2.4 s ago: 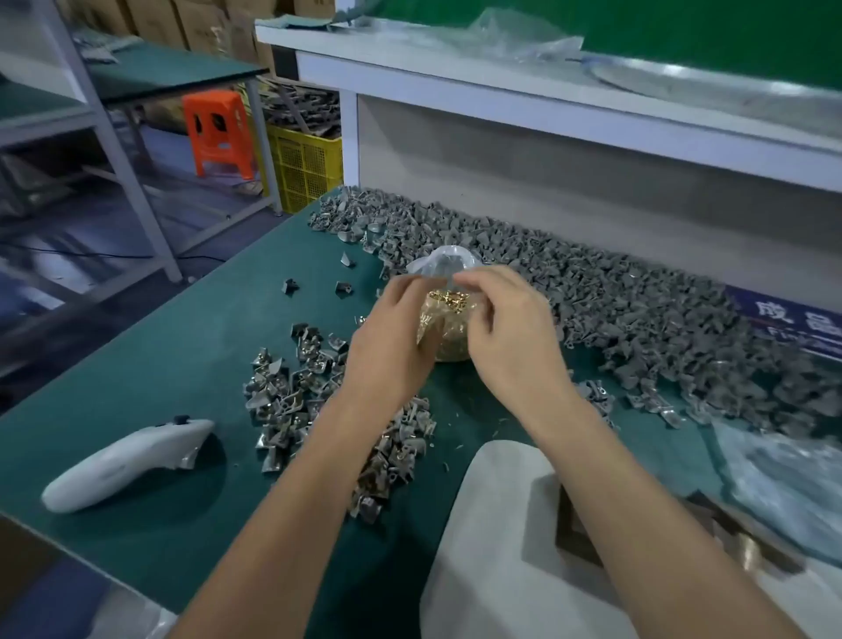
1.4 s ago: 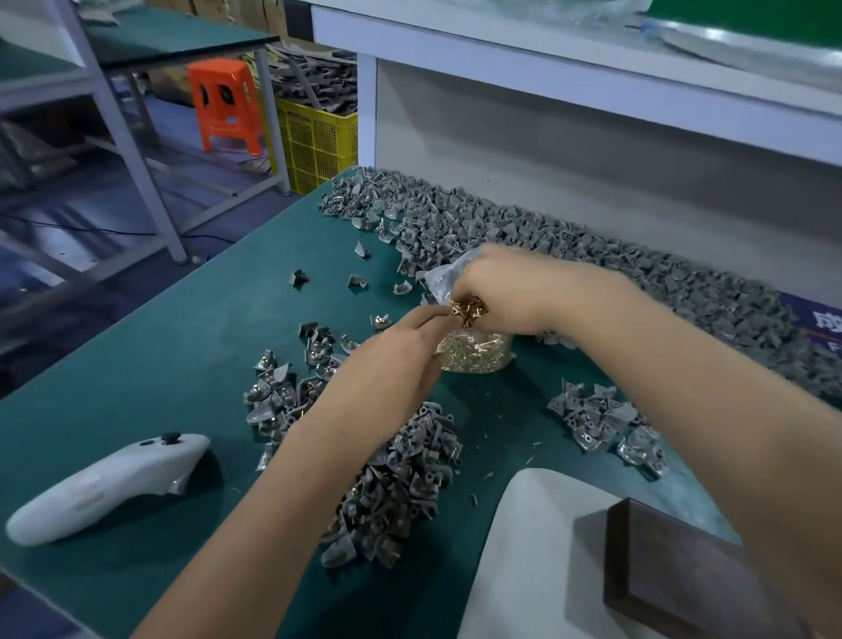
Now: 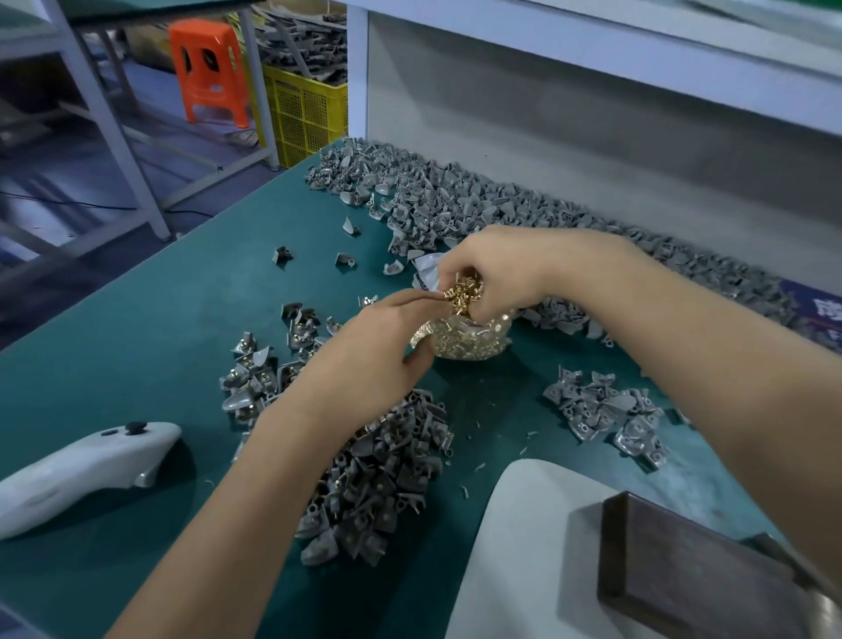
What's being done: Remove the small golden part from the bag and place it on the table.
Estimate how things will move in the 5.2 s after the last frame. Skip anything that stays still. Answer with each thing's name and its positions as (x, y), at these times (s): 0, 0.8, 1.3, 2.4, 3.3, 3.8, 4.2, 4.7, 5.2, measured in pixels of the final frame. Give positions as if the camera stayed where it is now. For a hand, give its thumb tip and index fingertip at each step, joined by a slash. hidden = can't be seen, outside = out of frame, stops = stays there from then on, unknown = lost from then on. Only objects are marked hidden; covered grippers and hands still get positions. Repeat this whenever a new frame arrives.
clear plastic bag of golden rivets: (467, 327) (471, 317) (463, 314) (469, 299) stops
handful of golden rivets: (463, 291) (473, 282) (474, 278) (509, 432) (492, 486) (489, 501) (493, 514) stops
left hand: (428, 339)/(453, 303) (441, 294)/(460, 291) (417, 286)/(430, 277) (460, 550)/(476, 538) (476, 610)/(471, 624) (404, 563)/(424, 574) (401, 558)/(421, 574) (305, 542)/(323, 573) (397, 562)/(397, 599)
right hand: (469, 319)/(439, 297) (467, 312)/(450, 299) (471, 289)/(449, 292) (510, 451)/(492, 454) (486, 496)/(460, 492) (492, 511)/(467, 505) (517, 500)/(488, 500) (457, 524)/(451, 527) (447, 539)/(453, 526)

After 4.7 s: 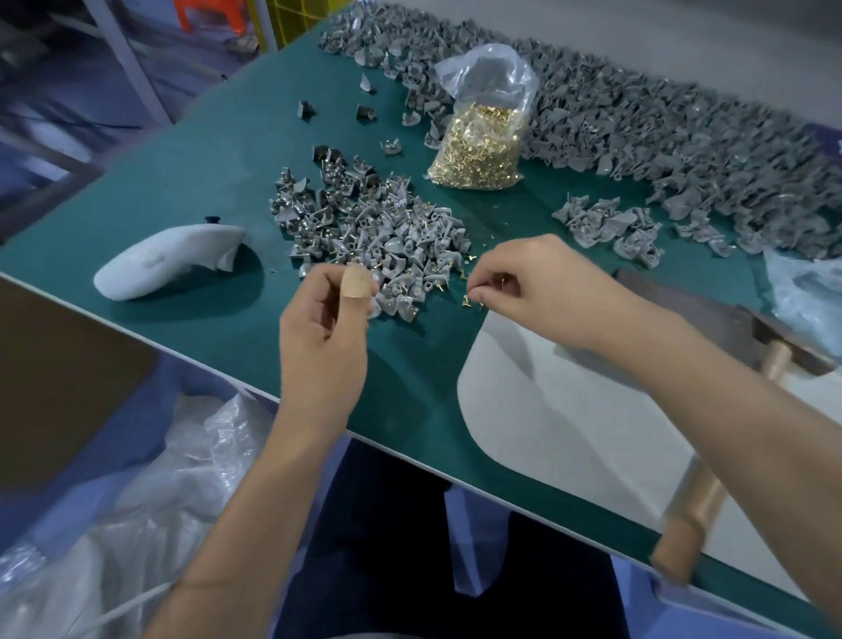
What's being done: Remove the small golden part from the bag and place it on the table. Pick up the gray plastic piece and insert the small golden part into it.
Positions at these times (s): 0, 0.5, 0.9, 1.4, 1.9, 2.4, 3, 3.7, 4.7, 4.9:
small gray plastic piece: hidden hidden hidden hidden hidden (580, 227) (667, 219) (683, 219) (672, 220) (679, 213)
left hand: (358, 266)/(372, 291) (428, 296)/(428, 321) (416, 291)/(427, 308) (531, 249)/(525, 279) (593, 231)/(594, 219) (578, 232)/(586, 223) (647, 223)/(666, 206) (668, 220)/(675, 205) (661, 229)/(682, 203) (675, 226)/(682, 184)
right hand: (475, 292)/(469, 296) (466, 302)/(471, 298) (465, 287)/(466, 292) (607, 281)/(611, 285) (686, 251)/(677, 227) (666, 237)/(660, 224) (691, 223)/(696, 211) (699, 235)/(721, 219) (690, 224)/(688, 211) (695, 220)/(691, 214)

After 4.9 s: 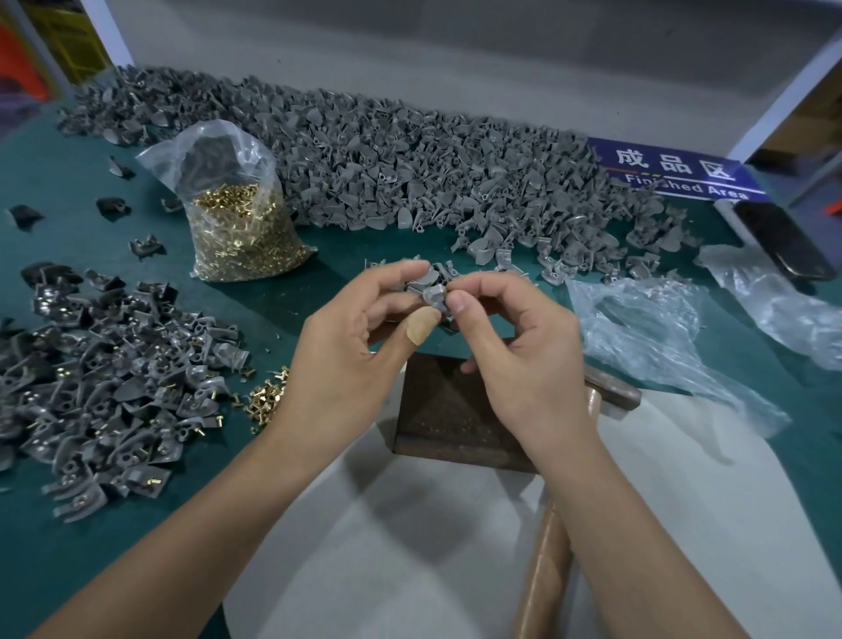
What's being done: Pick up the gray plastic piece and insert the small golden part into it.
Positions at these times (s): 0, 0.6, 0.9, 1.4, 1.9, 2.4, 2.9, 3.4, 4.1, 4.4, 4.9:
small gray plastic piece: (435, 295) (433, 296) (434, 302) (437, 308) (437, 311) (439, 303) (448, 310) (449, 318) stops
left hand: (432, 312)/(427, 264) (425, 301)/(432, 272) (423, 307)/(433, 282) (430, 306)/(441, 290) (430, 307)/(440, 303) (422, 294)/(443, 289) (431, 305)/(449, 293) (438, 312)/(451, 300) (436, 313)/(447, 300) (434, 316)/(447, 308) (431, 310)/(448, 312)
right hand: (457, 296)/(450, 292) (459, 298)/(448, 290) (455, 311)/(449, 304) (456, 316)/(450, 316) (452, 317)/(448, 320) (463, 306)/(454, 297) (472, 316)/(470, 320) (470, 325)/(470, 325) (463, 320)/(460, 319) (467, 325)/(467, 331) (463, 323)/(465, 331)

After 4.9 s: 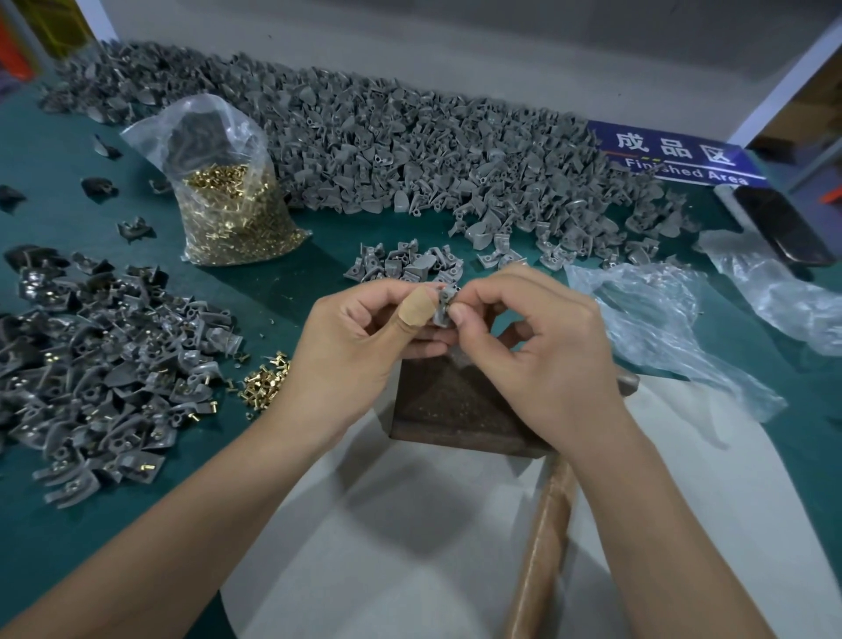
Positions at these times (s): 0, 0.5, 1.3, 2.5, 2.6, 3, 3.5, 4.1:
small gray plastic piece: (443, 304) (443, 297) (439, 301) (439, 294) (440, 293) (446, 293) (444, 284) (451, 290)
left hand: (429, 293)/(446, 296) (426, 293)/(436, 289) (423, 292)/(434, 290) (419, 279)/(436, 279) (420, 279)/(435, 280) (428, 287)/(438, 275) (435, 302)/(437, 284) (441, 305)/(441, 270)
right hand: (462, 307)/(464, 315) (457, 303)/(452, 312) (451, 304)/(447, 313) (451, 292)/(446, 294) (456, 290)/(448, 292) (459, 286)/(450, 288) (458, 287)/(451, 294) (462, 289)/(446, 300)

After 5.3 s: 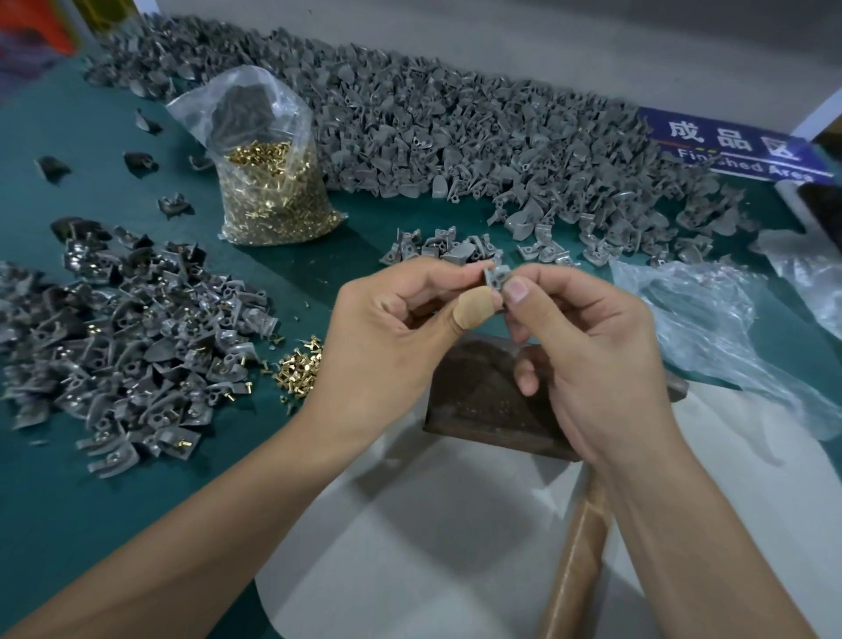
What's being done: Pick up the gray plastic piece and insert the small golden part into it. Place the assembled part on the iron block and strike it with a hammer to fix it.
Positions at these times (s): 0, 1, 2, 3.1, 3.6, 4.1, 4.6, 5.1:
small gray plastic piece: (497, 278) (493, 274) (528, 376) (527, 383) stops
single golden rivet: hidden (504, 274) (528, 375) stops
hammer with wooden handle: (593, 507) (593, 507) (671, 523) (674, 584) (666, 583) (688, 570) (658, 576) (650, 567)
left hand: (486, 298)/(484, 270) (485, 280)/(489, 255) (517, 370)/(514, 366) (509, 377)/(514, 372) stops
right hand: (510, 282)/(498, 283) (528, 274)/(506, 263) (636, 506)/(641, 514) (681, 575)/(584, 490) (678, 546)/(583, 485) (706, 555)/(596, 489) (685, 563)/(583, 504) (675, 563)/(584, 481)

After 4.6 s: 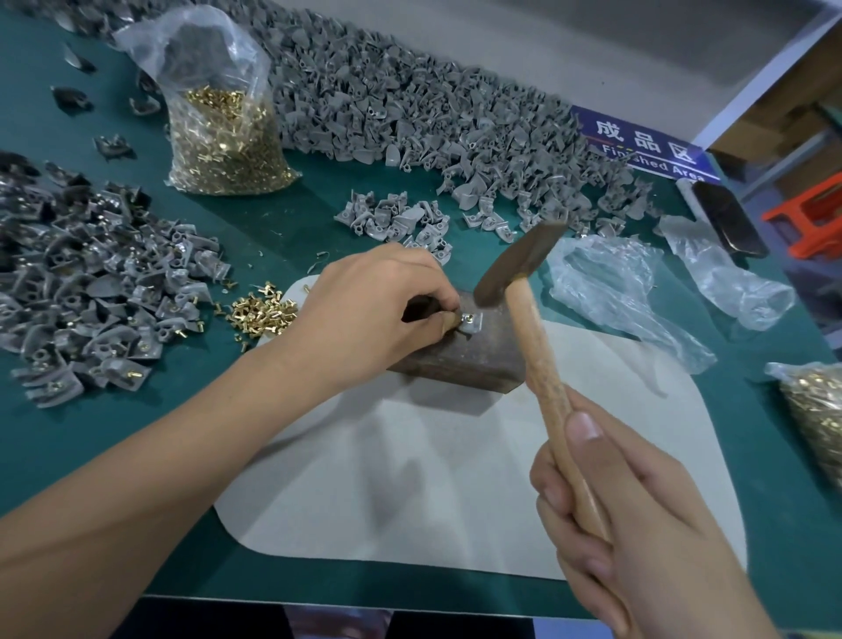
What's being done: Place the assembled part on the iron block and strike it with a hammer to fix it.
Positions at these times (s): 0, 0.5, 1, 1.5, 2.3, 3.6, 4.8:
small gray plastic piece: (470, 320) (470, 322) (470, 323) (470, 322) (470, 321) (483, 328) (448, 263)
single golden rivet: (467, 318) (468, 319) (468, 321) (468, 319) (468, 319) hidden (448, 261)
hammer with wooden handle: (549, 385) (546, 388) (542, 395) (539, 395) (548, 387) (616, 323) (582, 289)
left hand: (453, 314)/(454, 312) (450, 314)/(455, 310) (454, 313)/(455, 311) (454, 314)/(455, 312) (454, 312)/(452, 311) (461, 328)/(463, 325) (431, 263)/(438, 260)
right hand: (576, 415)/(507, 392) (570, 421)/(508, 377) (565, 423)/(511, 378) (569, 426)/(513, 380) (567, 417)/(526, 371) (587, 288)/(569, 311) (552, 256)/(561, 286)

